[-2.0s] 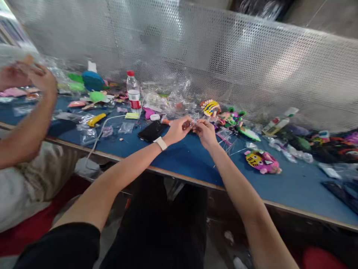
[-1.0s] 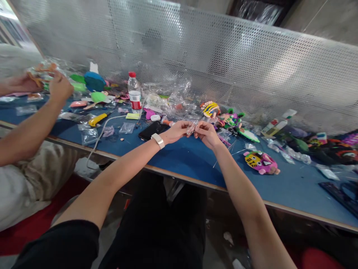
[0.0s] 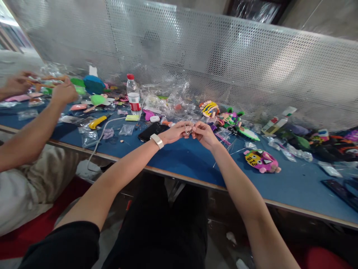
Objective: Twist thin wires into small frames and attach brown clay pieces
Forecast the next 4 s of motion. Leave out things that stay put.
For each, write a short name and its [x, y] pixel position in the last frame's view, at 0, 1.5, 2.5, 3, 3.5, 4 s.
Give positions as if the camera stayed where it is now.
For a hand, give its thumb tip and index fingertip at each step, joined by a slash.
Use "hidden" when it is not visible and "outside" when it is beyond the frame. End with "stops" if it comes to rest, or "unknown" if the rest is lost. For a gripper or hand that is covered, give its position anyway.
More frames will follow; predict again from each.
left hand: [196, 128]/[191, 131] [195, 124]/[191, 127] [197, 130]/[189, 133] [197, 127]/[189, 132] [189, 124]/[191, 124] [192, 122]/[189, 124]

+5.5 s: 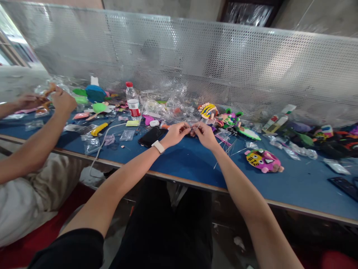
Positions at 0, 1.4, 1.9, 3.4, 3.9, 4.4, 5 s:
thin wire loop frame: [191, 129] [195, 138] [190, 138] [192, 131] stops
left hand: [193, 128]/[190, 131] [194, 137]/[193, 138] [193, 133]/[191, 135] stops
right hand: [192, 126]/[192, 130] [191, 135]/[192, 138] [192, 132]/[190, 134] [191, 128]/[193, 128] [191, 131]/[190, 132] [191, 133]/[192, 135] [191, 133]/[193, 135]

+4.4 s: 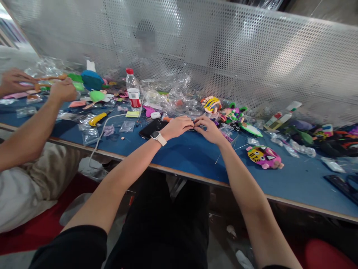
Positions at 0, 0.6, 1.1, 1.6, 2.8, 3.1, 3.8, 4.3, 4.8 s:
right hand: [194, 127]/[194, 129] [194, 126]/[195, 128] [193, 127]/[195, 131] [195, 128]/[193, 129] [193, 125]/[195, 129] [192, 123]/[193, 124] [192, 125]/[192, 126] [200, 126]/[199, 124] [199, 126]/[200, 125]

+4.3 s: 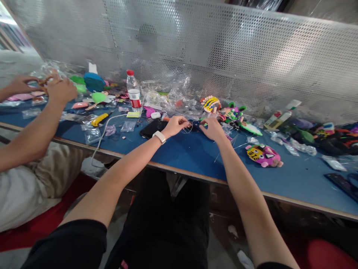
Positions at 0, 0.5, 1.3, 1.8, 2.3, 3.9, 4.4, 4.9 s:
thin wire loop frame: [187, 128] [187, 129] [184, 133] hidden hidden hidden hidden [180, 133]
dark blue cutting pliers: [199, 123] [198, 122] [201, 108] [208, 112] [215, 108] hidden hidden [348, 188]
left hand: [190, 123]/[188, 125] [188, 124]/[189, 125] [190, 121]/[190, 121] [198, 130]/[199, 130] [192, 131]/[195, 131] [196, 120]/[197, 121] [197, 123]/[198, 121] [200, 105]/[200, 108]
right hand: [199, 126]/[198, 124] [199, 126]/[200, 125] [202, 112]/[199, 117] [198, 111]/[192, 119] [205, 107]/[203, 117] unknown

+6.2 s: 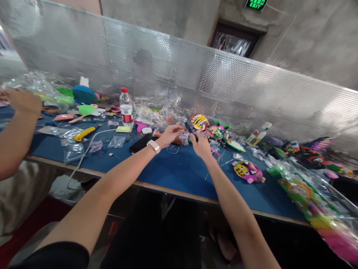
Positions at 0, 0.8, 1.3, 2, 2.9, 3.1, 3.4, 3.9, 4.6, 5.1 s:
dark blue cutting pliers: [191, 131] [185, 138] [187, 137] [186, 139] [202, 132] [204, 135] [205, 135] [217, 135] [203, 141] [202, 144]
left hand: [186, 130]/[185, 131] [184, 139]/[188, 132] [183, 143]/[188, 131] [183, 140]/[188, 134] [182, 135]/[182, 133] [178, 138]/[178, 140] [164, 131]/[164, 133] [133, 129]/[133, 130] [126, 134]/[125, 133] [124, 134]/[124, 132]
right hand: [190, 134]/[190, 138] [184, 140]/[187, 145] [186, 139]/[187, 145] [184, 141]/[185, 146] [200, 132]/[201, 138] [202, 135]/[205, 142] [203, 135]/[207, 142] [216, 130]/[217, 138] [201, 146]/[199, 141] [206, 151]/[200, 149]

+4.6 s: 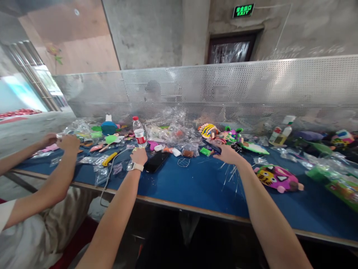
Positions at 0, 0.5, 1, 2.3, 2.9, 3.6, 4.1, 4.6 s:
dark blue cutting pliers: [215, 149] [216, 152] [216, 152] [214, 152] [213, 152] [213, 152] [213, 152] [202, 146]
right hand: [215, 154]/[212, 150] [221, 159]/[215, 157] [217, 156]/[212, 152] [213, 155]/[210, 150] [213, 156]/[210, 150] [212, 156]/[210, 151] [212, 156]/[210, 152] [196, 151]/[197, 150]

